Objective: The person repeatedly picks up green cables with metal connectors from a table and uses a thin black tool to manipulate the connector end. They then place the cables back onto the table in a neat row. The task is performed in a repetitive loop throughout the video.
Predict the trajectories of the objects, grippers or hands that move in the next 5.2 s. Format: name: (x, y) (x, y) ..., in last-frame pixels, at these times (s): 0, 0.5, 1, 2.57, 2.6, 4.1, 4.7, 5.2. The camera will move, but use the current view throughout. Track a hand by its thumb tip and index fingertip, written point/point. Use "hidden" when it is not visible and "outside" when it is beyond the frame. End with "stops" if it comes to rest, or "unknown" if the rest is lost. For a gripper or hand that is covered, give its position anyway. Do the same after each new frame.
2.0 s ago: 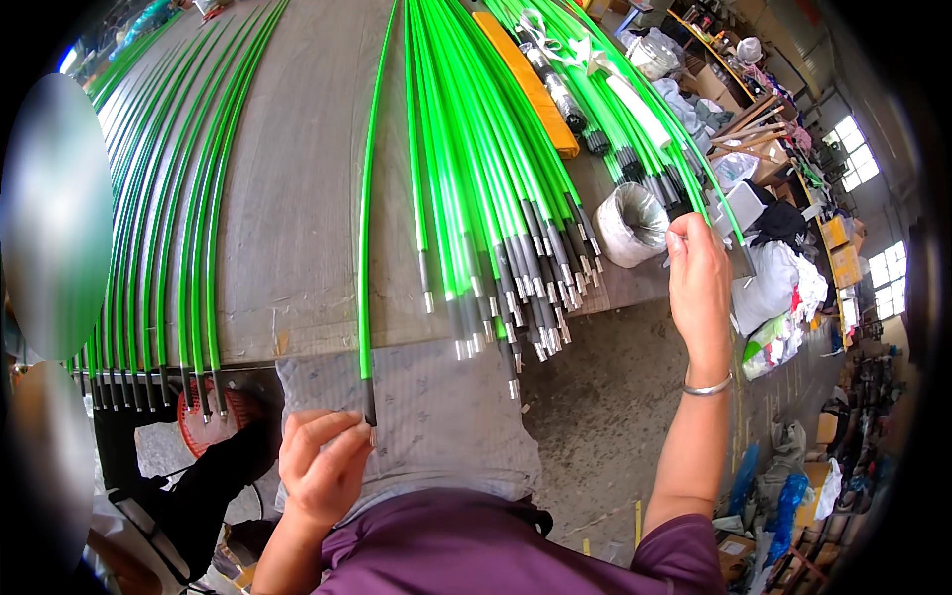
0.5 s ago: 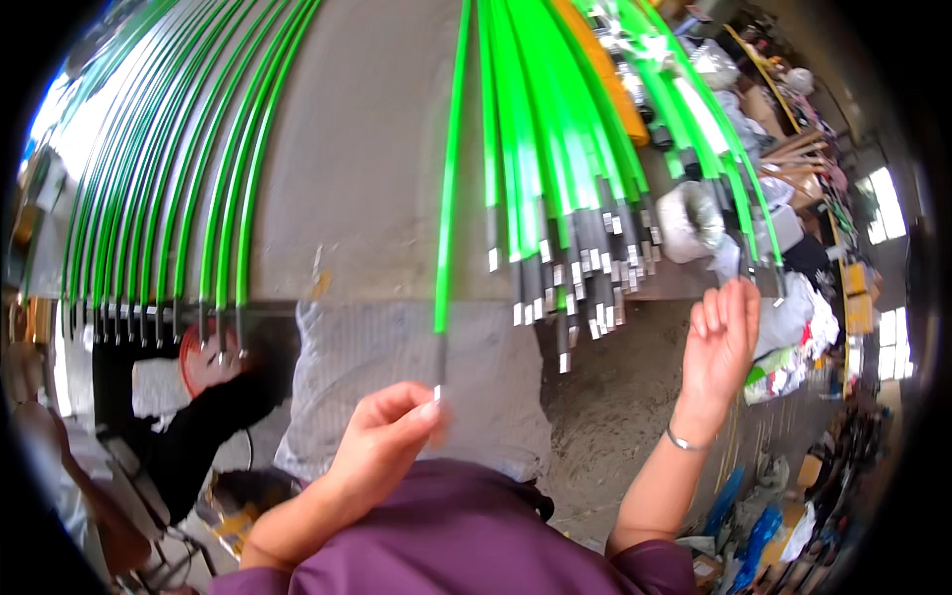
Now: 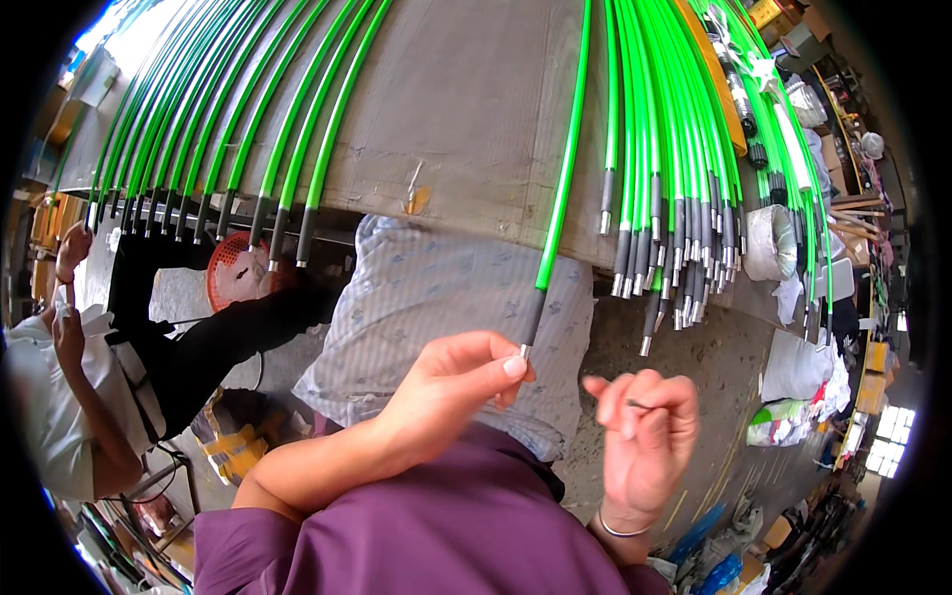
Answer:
green cable with metal connector: (570, 164) (561, 162) (550, 153) (547, 146) (549, 145) (562, 116) (549, 159) (548, 178)
thin black tool: (638, 405) (567, 271) (538, 271) (615, 334) (615, 334) (576, 340) (622, 342) (582, 354)
left hand: (518, 363)/(525, 373) (507, 368)/(513, 389) (524, 356)/(524, 381) (534, 300)/(550, 290) (537, 301)/(551, 291) (547, 276)/(563, 294) (506, 336)/(524, 337) (514, 347)/(518, 339)
right hand: (658, 411)/(642, 402) (593, 302)/(573, 294) (568, 305)/(554, 300) (590, 369)/(583, 359) (576, 370)/(573, 361) (529, 350)/(528, 358) (626, 360)/(610, 363) (602, 361)/(611, 368)

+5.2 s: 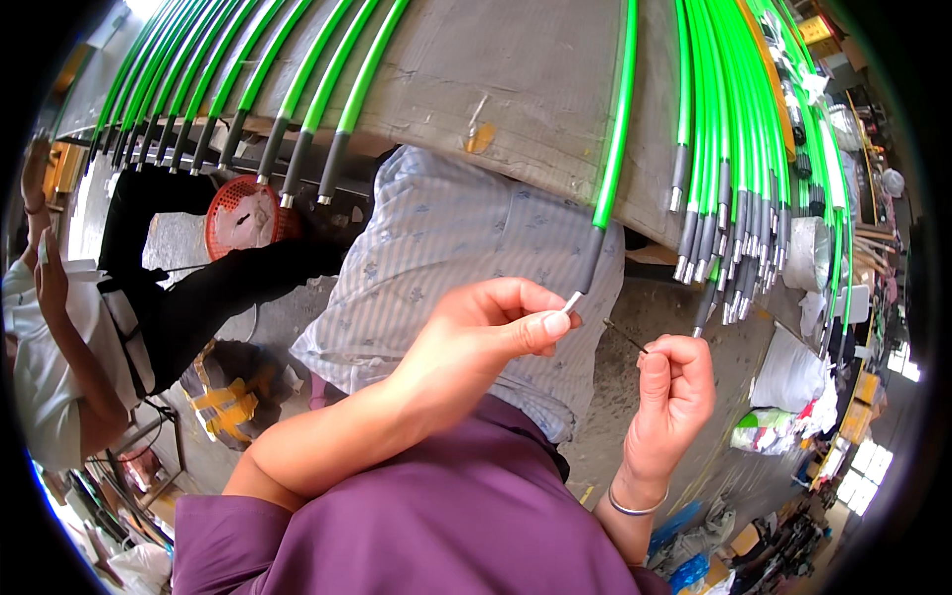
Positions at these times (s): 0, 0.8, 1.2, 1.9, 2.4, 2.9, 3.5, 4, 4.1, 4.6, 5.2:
green cable with metal connector: (620, 141) (625, 125) (624, 119) (629, 117) (630, 116) (626, 124) (632, 136) (562, 120) (557, 118) (537, 105) (521, 99)
thin black tool: (626, 338) (611, 331) (615, 329) (617, 340) (618, 342) (627, 330) (620, 343) (635, 335) (637, 333) (647, 314) (630, 316)
left hand: (562, 322)/(564, 313) (575, 337)/(566, 327) (571, 337)/(563, 328) (569, 344)/(555, 340) (573, 345)/(558, 341) (554, 315)/(556, 321) (626, 282)/(630, 266) (602, 278)/(607, 258) (598, 276)/(604, 257) (586, 260)/(602, 246) (595, 267)/(603, 243)
right hand: (648, 348)/(653, 356) (634, 347)/(643, 357) (638, 348)/(647, 357) (636, 357)/(649, 369) (640, 360)/(651, 370) (637, 355)/(631, 358) (587, 369)/(584, 356) (595, 347)/(579, 355) (598, 346)/(580, 356) (610, 332)/(580, 347) (597, 330)/(591, 335)

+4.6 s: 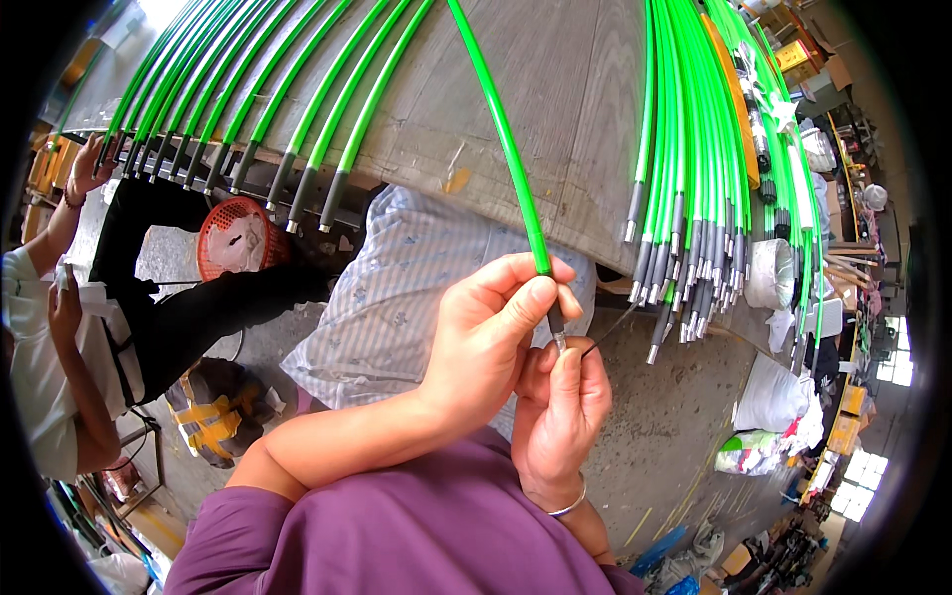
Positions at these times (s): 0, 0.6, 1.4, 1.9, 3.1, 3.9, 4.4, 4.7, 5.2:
green cable with metal connector: (510, 152) (497, 146) (493, 137) (173, 48) hidden hidden hidden hidden hidden
green cable with metal connector: (649, 119) (649, 119) (649, 119) (649, 119) (649, 119) (646, 109) (591, 142) (588, 152) (582, 166)
thin black tool: (607, 333) (592, 336) (600, 335) (570, 335) (543, 344) (561, 349) (572, 351) (544, 362) (539, 367)
left hand: (549, 285)/(564, 274) (556, 291)/(565, 271) (548, 280)/(565, 264) (190, 214)/(210, 222) (131, 72)/(131, 49) (508, 335)/(535, 322) (506, 353)/(510, 357) (508, 366)/(508, 363) (507, 376)/(498, 376)
right hand: (573, 350)/(547, 364) (561, 348)/(557, 354) (580, 359)/(541, 358) (559, 362)/(515, 357) (516, 357)/(497, 359) (595, 397)/(571, 375) (595, 368)/(582, 368) (574, 369)/(578, 371) (568, 372)/(573, 379)

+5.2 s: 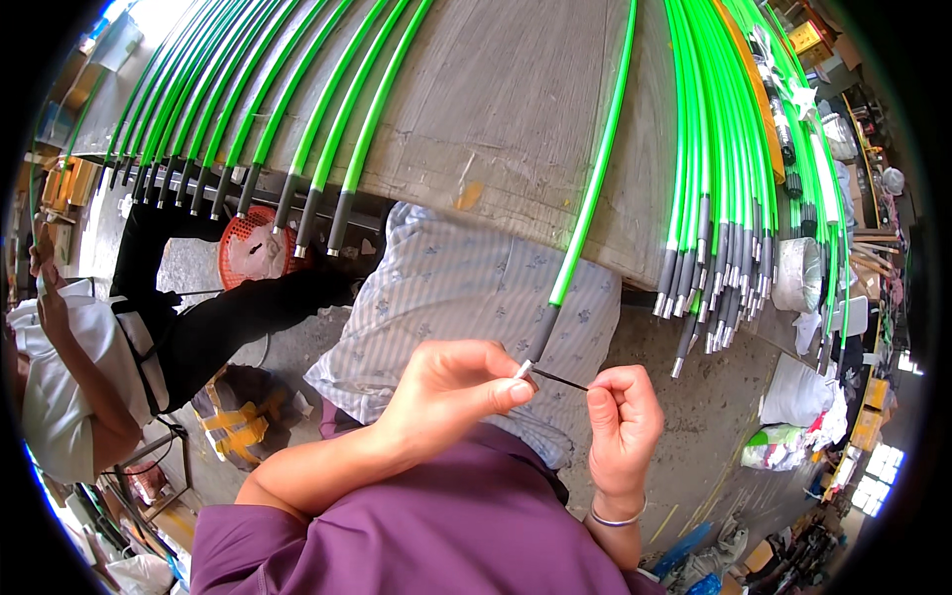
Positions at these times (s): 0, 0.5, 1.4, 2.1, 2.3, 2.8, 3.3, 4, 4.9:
green cable with metal connector: (601, 171) (600, 180) (639, 168) (639, 159) (639, 161) (641, 163) (591, 183) (590, 191) (584, 191)
thin black tool: (561, 379) (571, 390) (819, 315) (822, 309) (822, 318) (762, 360) (639, 419) (567, 390) (570, 397)
left hand: (527, 391)/(518, 391) (534, 394)/(519, 391) (515, 394)/(494, 393) (516, 400)/(493, 386) (516, 400)/(493, 386) (516, 398)/(497, 389) (520, 396)/(515, 392) (530, 403)/(521, 397) (527, 403)/(507, 398)
right hand: (591, 385)/(596, 391) (600, 401)/(610, 407) (828, 337)/(827, 339) (832, 324)/(823, 329) (837, 334)/(824, 335) (829, 335)/(823, 335) (673, 425)/(673, 429) (599, 404)/(610, 409) (594, 410)/(611, 413)

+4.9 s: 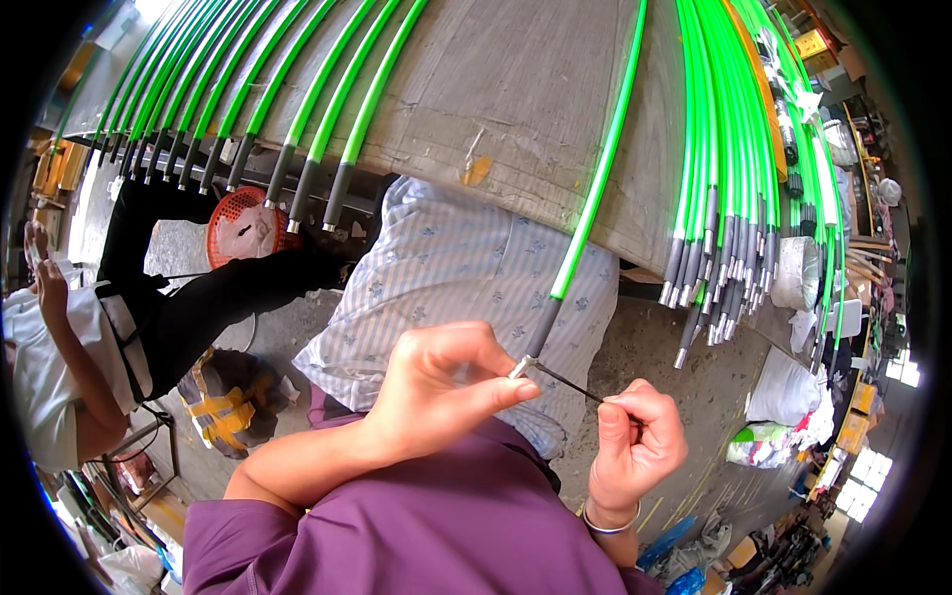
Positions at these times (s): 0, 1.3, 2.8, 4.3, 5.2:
green cable with metal connector: (602, 171) (604, 171) (524, 134) hidden hidden
thin black tool: (571, 385) (619, 383) (624, 333) (640, 379) (724, 407)
left hand: (529, 391)/(507, 385) (597, 311)/(595, 285) (568, 294)/(583, 288) unknown
right hand: (596, 400)/(613, 403) (611, 404)/(585, 387) (570, 352)/(553, 348) (632, 394)/(590, 369) (716, 423)/(677, 401)

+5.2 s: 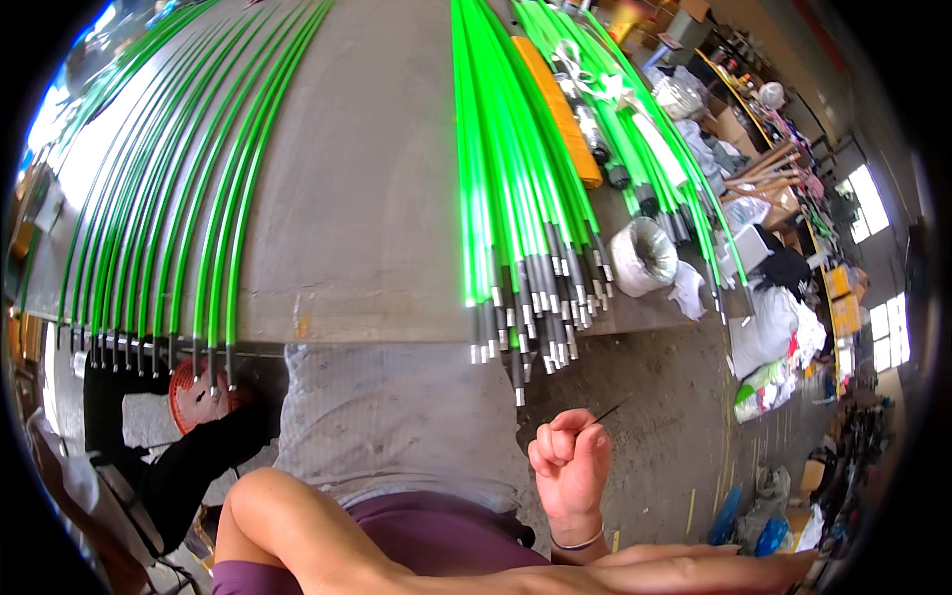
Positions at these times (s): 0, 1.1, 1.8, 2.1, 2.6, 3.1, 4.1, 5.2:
green cable with metal connector: (461, 178) (461, 178) (461, 178) (461, 178) (461, 178) (461, 178) (471, 190) (412, 257)
thin black tool: (607, 414) (607, 416) (607, 409) (609, 414) (615, 413) (685, 343) (669, 262) hidden
right hand: (604, 430)/(558, 427) (595, 436)/(556, 430) (592, 435)/(555, 427) (591, 435)/(555, 429) (594, 436)/(557, 428) (686, 364)/(672, 354) (688, 263)/(691, 274) (726, 312)/(706, 332)

